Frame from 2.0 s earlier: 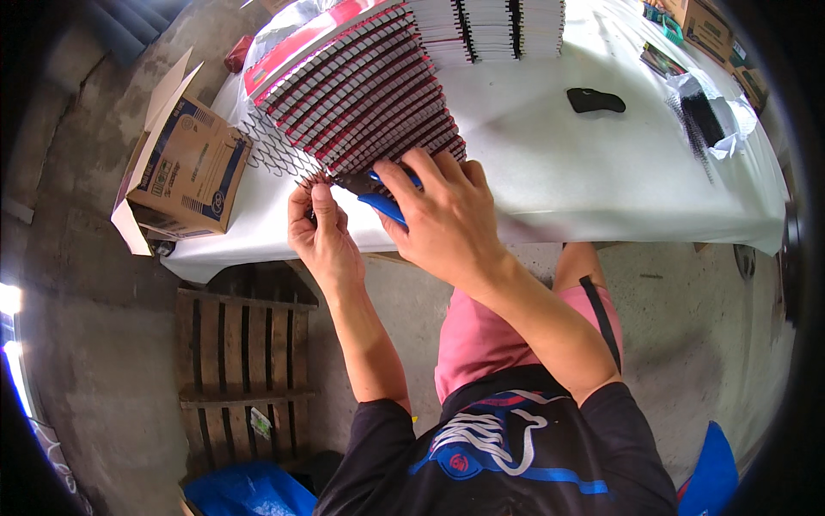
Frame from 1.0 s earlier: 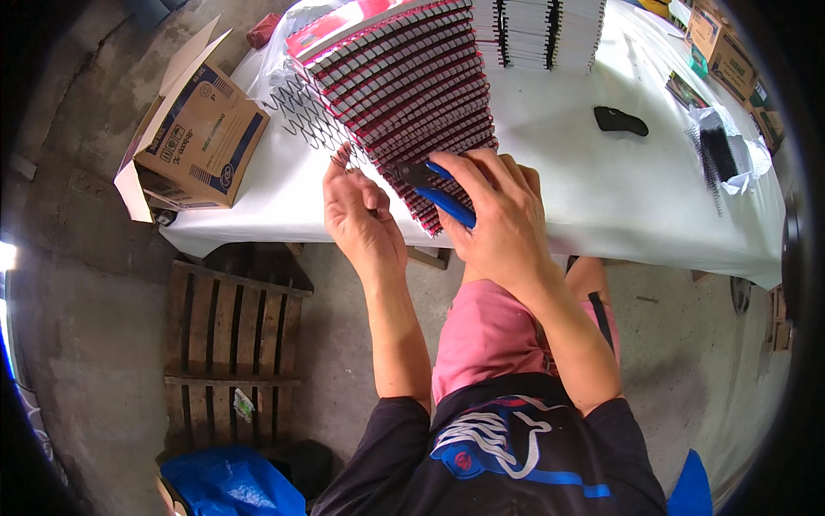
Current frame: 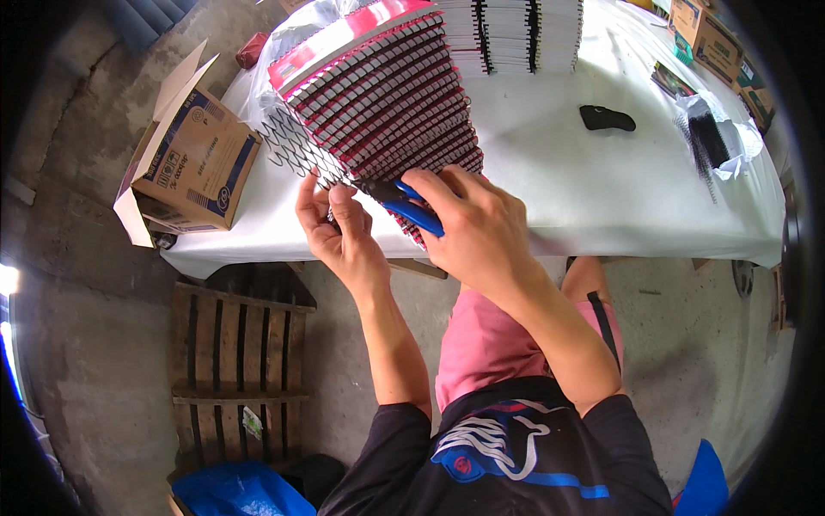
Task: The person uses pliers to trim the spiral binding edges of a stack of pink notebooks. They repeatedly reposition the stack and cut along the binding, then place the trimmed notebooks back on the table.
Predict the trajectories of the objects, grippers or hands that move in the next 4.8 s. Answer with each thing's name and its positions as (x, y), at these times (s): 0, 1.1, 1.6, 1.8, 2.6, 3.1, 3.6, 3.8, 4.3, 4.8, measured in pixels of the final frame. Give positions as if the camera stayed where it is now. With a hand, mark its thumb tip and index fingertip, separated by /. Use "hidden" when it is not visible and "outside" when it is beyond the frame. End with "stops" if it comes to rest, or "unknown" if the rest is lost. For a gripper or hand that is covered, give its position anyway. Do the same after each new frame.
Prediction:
blue-handled cutting pliers: (402, 204) (399, 187) (403, 190) (416, 180) (388, 180) (547, 180) (540, 192) (546, 191) (536, 179) (404, 175)
bunch of black spiral coil offcuts: (330, 210) (338, 216) (326, 204) (323, 200) (323, 196) (258, 203) hidden hidden hidden hidden
left hand: (330, 187)/(328, 171) (307, 183)/(324, 158) (317, 181)/(317, 166) (320, 181)/(316, 158) (319, 183)/(324, 163) (239, 202)/(241, 184) (249, 59)/(236, 67) (240, 53)/(236, 60) (309, 183)/(270, 133) (314, 165)/(296, 145)
right hand: (424, 218)/(414, 184) (411, 207)/(408, 157) (415, 208)/(414, 170) (420, 199)/(420, 149) (392, 195)/(399, 168) (532, 187)/(544, 163) (523, 198)/(536, 177) (529, 197)/(541, 176) (522, 186)/(532, 158) (413, 195)/(404, 135)

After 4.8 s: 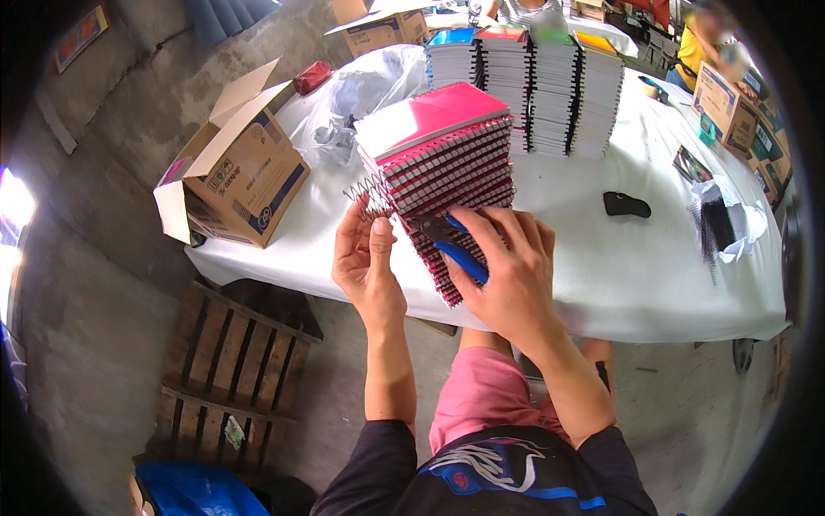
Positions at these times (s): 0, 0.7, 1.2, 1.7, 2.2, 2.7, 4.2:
blue-handled cutting pliers: (451, 244) (446, 247) (439, 239) (460, 239) (435, 229) (444, 220) hidden
small bunch of black spiral coil offcuts: (374, 206) (370, 221) (373, 226) (367, 248) (348, 229) (348, 226) hidden
left hand: (378, 220)/(363, 197) (375, 227)/(367, 204) (380, 230)/(373, 211) (345, 247)/(354, 232) (368, 205)/(367, 197) (362, 206)/(361, 192) (257, 100)/(282, 86)
right hand: (455, 261)/(459, 211) (453, 261)/(456, 218) (438, 250)/(449, 218) (457, 254)/(465, 204) (437, 245)/(442, 199) (441, 230)/(457, 185) (552, 284)/(562, 261)

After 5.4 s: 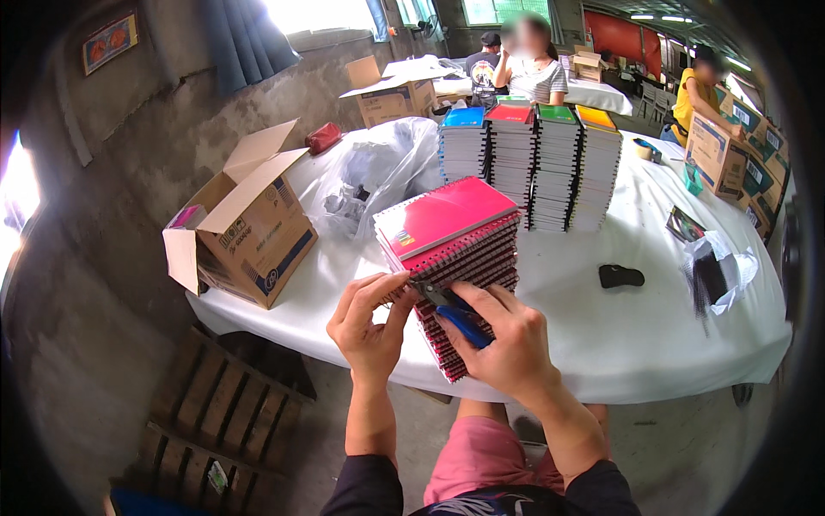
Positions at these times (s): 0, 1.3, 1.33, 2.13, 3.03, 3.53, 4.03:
blue-handled cutting pliers: (452, 315) (624, 288) (623, 286) (628, 348) (499, 325) (495, 306) (492, 313)
left hand: (408, 289)/(396, 273) (346, 386)/(342, 360) (380, 444)/(395, 424) outside (409, 294)/(415, 245) (451, 268)/(439, 245) (453, 264)/(435, 249)
right hand: (445, 324)/(455, 282) (608, 287)/(623, 273) (607, 287)/(621, 273) (616, 347)/(625, 329) (492, 343)/(484, 305) (484, 318)/(483, 274) (488, 331)/(488, 287)

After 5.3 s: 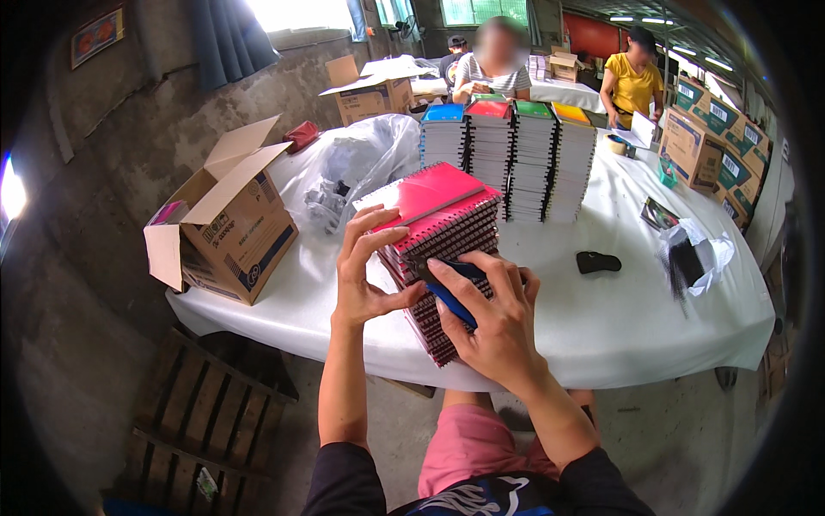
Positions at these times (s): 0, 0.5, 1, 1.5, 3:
blue-handled cutting pliers: (446, 288) (439, 297) (437, 296) (429, 312) (441, 310)
left hand: (424, 284)/(404, 231) (420, 283)/(396, 232) (415, 285)/(394, 228) (416, 287)/(391, 231) (422, 306)/(390, 226)
right hand: (446, 306)/(437, 265) (444, 306)/(426, 282) (432, 313)/(431, 273) (437, 313)/(421, 287) (440, 328)/(437, 282)

